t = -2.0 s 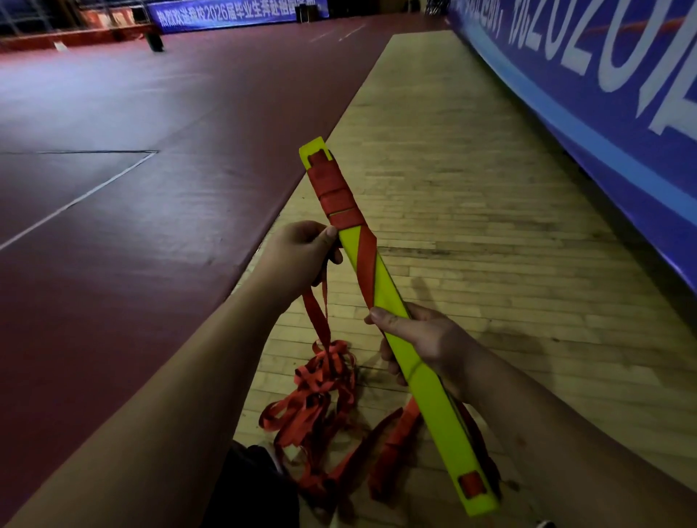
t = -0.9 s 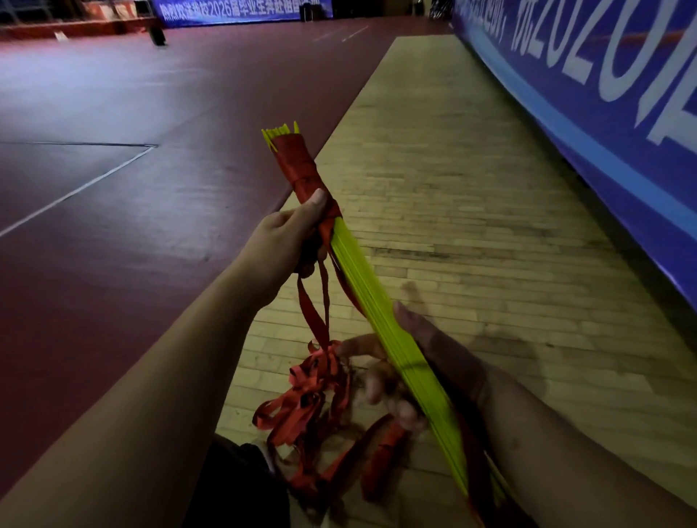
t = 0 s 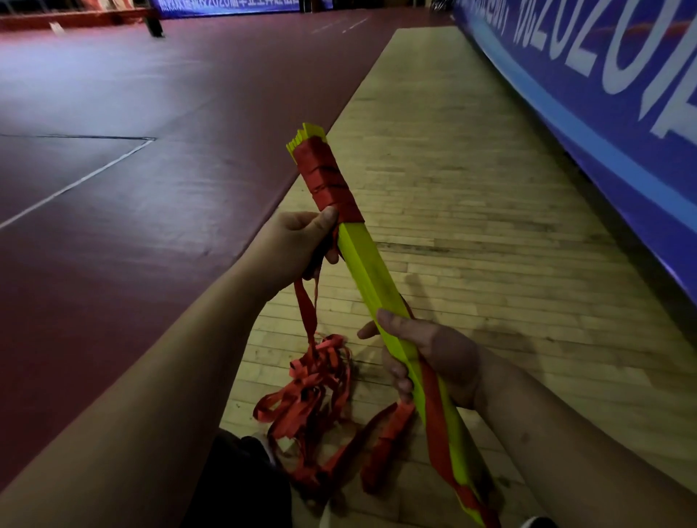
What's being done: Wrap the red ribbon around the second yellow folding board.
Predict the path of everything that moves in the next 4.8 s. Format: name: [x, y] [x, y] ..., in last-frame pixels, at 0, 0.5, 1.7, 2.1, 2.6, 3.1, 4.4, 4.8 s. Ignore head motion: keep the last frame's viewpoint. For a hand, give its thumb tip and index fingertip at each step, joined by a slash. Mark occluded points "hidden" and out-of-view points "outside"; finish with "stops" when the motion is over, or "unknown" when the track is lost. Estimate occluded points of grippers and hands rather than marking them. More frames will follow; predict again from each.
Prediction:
yellow folding board: [386, 303] [383, 314] [384, 291] [384, 294] [381, 300] [382, 306] [382, 302] [368, 314]
long red ribbon: [308, 319] [301, 320] [319, 307] [307, 315] [303, 317] [316, 319] [302, 319] [295, 327]
left hand: [330, 206]/[339, 244] [330, 218]/[332, 254] [333, 192]/[345, 228] [332, 210]/[344, 238] [329, 227]/[337, 249] [342, 221]/[340, 248] [331, 222]/[338, 249] [345, 234]/[336, 270]
right hand: [376, 315]/[357, 342] [362, 311]/[365, 328] [398, 274]/[344, 324] [392, 279]/[361, 323] [380, 290]/[375, 324] [365, 294]/[368, 325] [367, 307]/[356, 336] [351, 326]/[362, 342]

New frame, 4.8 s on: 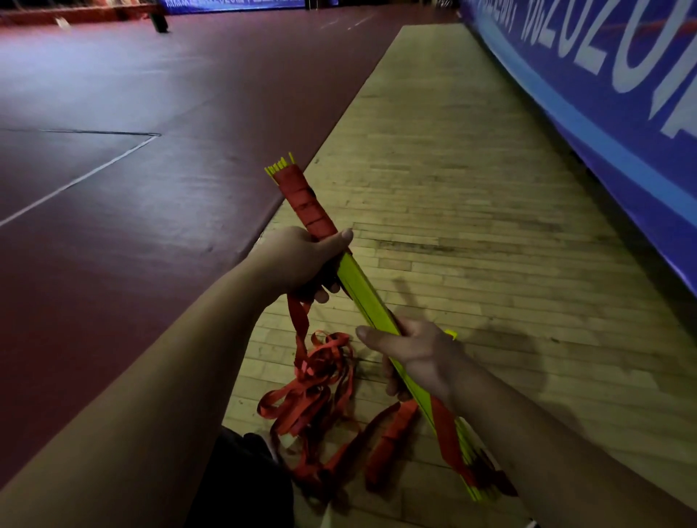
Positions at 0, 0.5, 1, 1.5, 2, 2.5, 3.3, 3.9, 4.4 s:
yellow folding board: [374, 312] [389, 295] [394, 301] [384, 313] [400, 297] [404, 297] [391, 317] [403, 307] [400, 298]
long red ribbon: [300, 324] [328, 311] [313, 317] [314, 326] [338, 313] [330, 312] [315, 328] [335, 318] [328, 316]
left hand: [351, 231]/[341, 267] [349, 202]/[360, 251] [349, 213]/[354, 248] [368, 230]/[348, 272] [367, 204]/[361, 251] [361, 216]/[365, 260] [372, 239]/[357, 280] [368, 218]/[368, 256] [362, 230]/[363, 268]
right hand: [357, 324]/[367, 340] [387, 312]/[343, 341] [378, 314]/[354, 320] [367, 325]/[372, 335] [410, 272]/[371, 344] [398, 300]/[361, 315] [367, 317]/[374, 323] [413, 269]/[347, 344] [394, 295]/[360, 320]

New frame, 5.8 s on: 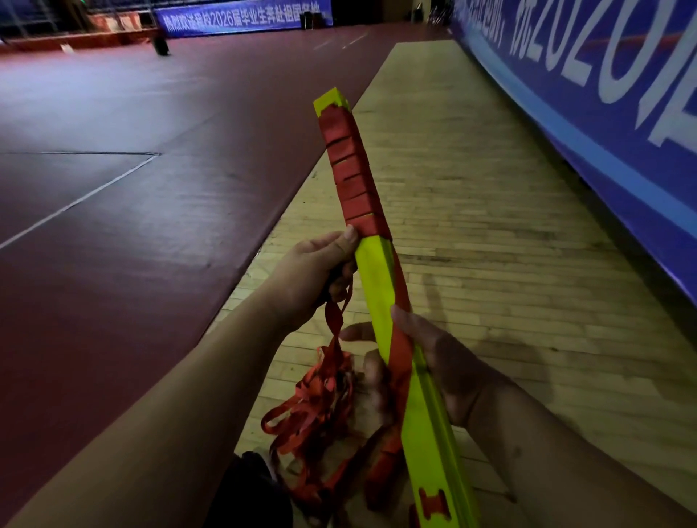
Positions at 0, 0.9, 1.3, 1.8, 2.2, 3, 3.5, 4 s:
yellow folding board: [387, 299] [371, 325] [381, 312] [382, 310] [381, 318] [376, 318] [392, 309] [387, 311]
long red ribbon: [334, 327] [316, 346] [327, 332] [320, 332] [313, 340] [321, 345] [346, 329] [320, 336]
left hand: [356, 230]/[360, 261] [368, 267]/[351, 299] [359, 241]/[355, 274] [356, 250]/[348, 277] [357, 259]/[347, 287] [372, 264]/[351, 301] [368, 238]/[371, 268] [356, 260]/[356, 288]
right hand: [379, 308]/[337, 342] [351, 338]/[362, 349] [388, 290]/[350, 338] [372, 326]/[345, 339] [363, 327]/[350, 335] [357, 336]/[367, 347] [396, 290]/[342, 338] [376, 310]/[361, 341]

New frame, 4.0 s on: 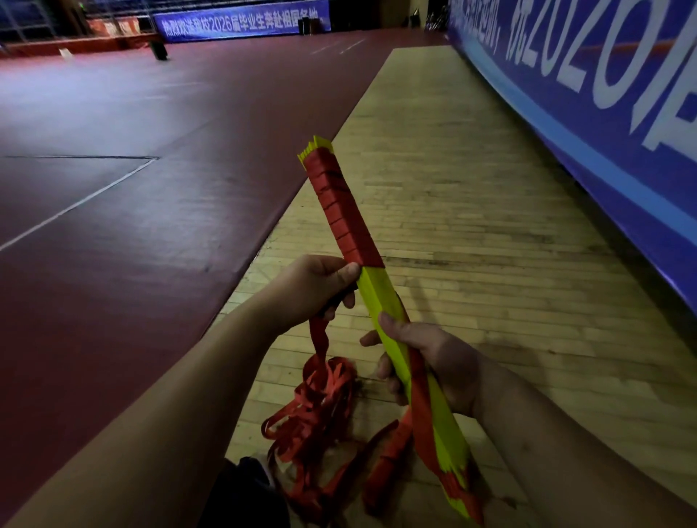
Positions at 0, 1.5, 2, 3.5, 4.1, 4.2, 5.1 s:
yellow folding board: [387, 316] [429, 308] [452, 310] [435, 332] stops
long red ribbon: [319, 341] [332, 318] [294, 310] [375, 336] [373, 334] [371, 334] [366, 348]
left hand: [355, 265]/[355, 293] [334, 344]/[330, 338] [284, 319]/[285, 309] [380, 315]/[378, 318] [375, 309]/[374, 314] [378, 308]/[374, 311] [390, 303]/[395, 315]
right hand: [376, 315]/[360, 345] [409, 289]/[416, 266] [431, 280]/[437, 263] [407, 299]/[406, 288] stops

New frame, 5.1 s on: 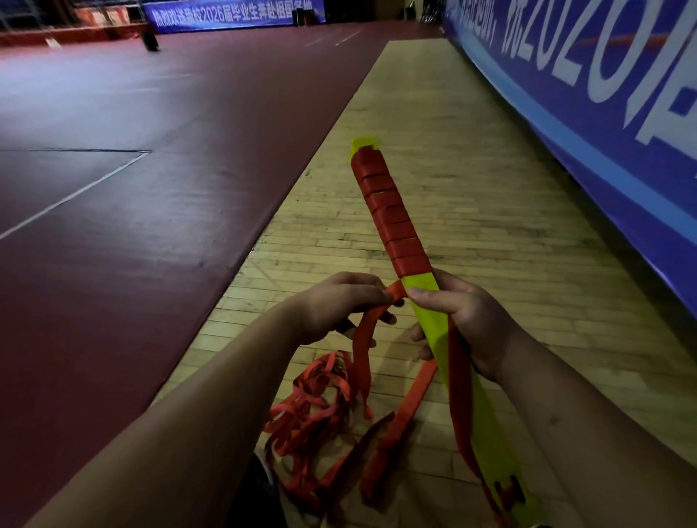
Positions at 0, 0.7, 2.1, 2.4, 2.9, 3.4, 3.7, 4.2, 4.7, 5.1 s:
yellow folding board: [431, 321] [417, 326] [380, 288] [380, 288] [383, 280] [375, 284] [374, 272] [375, 270] [379, 275] [380, 293]
long red ribbon: [363, 340] [326, 358] [306, 349] [326, 343] [333, 334] [312, 339] [324, 337] [334, 333] [321, 335] [315, 342]
left hand: [386, 296]/[391, 307] [399, 280]/[387, 313] [355, 258]/[358, 281] [373, 256]/[361, 286] [363, 241]/[359, 265] [352, 254]/[354, 277] [358, 255]/[361, 279] [357, 239]/[358, 269] [355, 245]/[358, 276] [360, 260]/[358, 287]
right hand: [408, 293]/[398, 282] [389, 304]/[396, 270] [366, 318]/[375, 333] [356, 319]/[370, 328] [389, 295]/[351, 331] [369, 312]/[366, 340] [366, 309]/[369, 326] [376, 303]/[349, 342] [371, 315]/[352, 324] [368, 321]/[376, 326]

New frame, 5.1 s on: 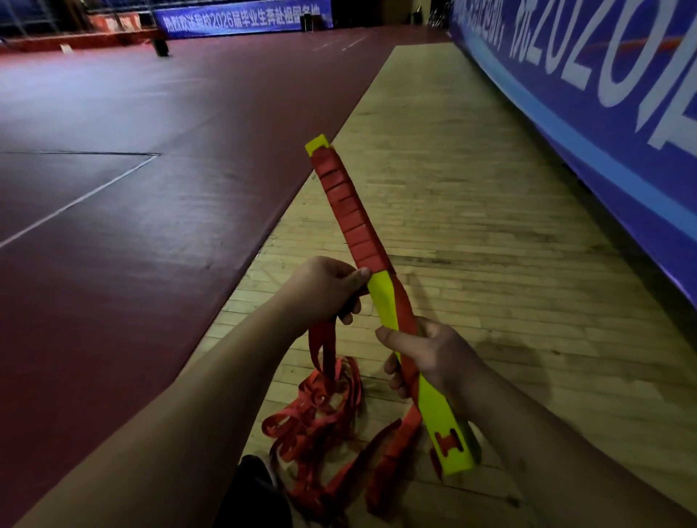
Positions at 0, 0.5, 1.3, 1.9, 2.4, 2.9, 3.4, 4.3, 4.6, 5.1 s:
yellow folding board: [389, 299] [383, 293] [471, 358] [458, 363] [434, 352] [468, 367] [453, 370] [464, 359] [459, 366] [451, 365]
long red ribbon: [322, 348] [342, 348] [380, 402] [367, 406] [357, 414] [378, 413] [366, 410] [384, 409] [372, 412] [365, 415]
left hand: [369, 266]/[366, 293] [389, 267]/[373, 290] [455, 364]/[442, 387] [430, 355]/[427, 374] [447, 374]/[417, 364] [464, 380]/[439, 391] [438, 375]/[421, 382] [445, 357]/[435, 378] [447, 374]/[423, 391] [453, 374]/[428, 390]
right hand: [377, 328]/[384, 332] [367, 325]/[371, 337] [496, 247]/[459, 235] [461, 257]/[465, 264] [462, 264]/[461, 261] [504, 242]/[471, 247] [469, 253]/[462, 264] [501, 243]/[459, 247] [474, 254]/[456, 262] [462, 255]/[457, 263]

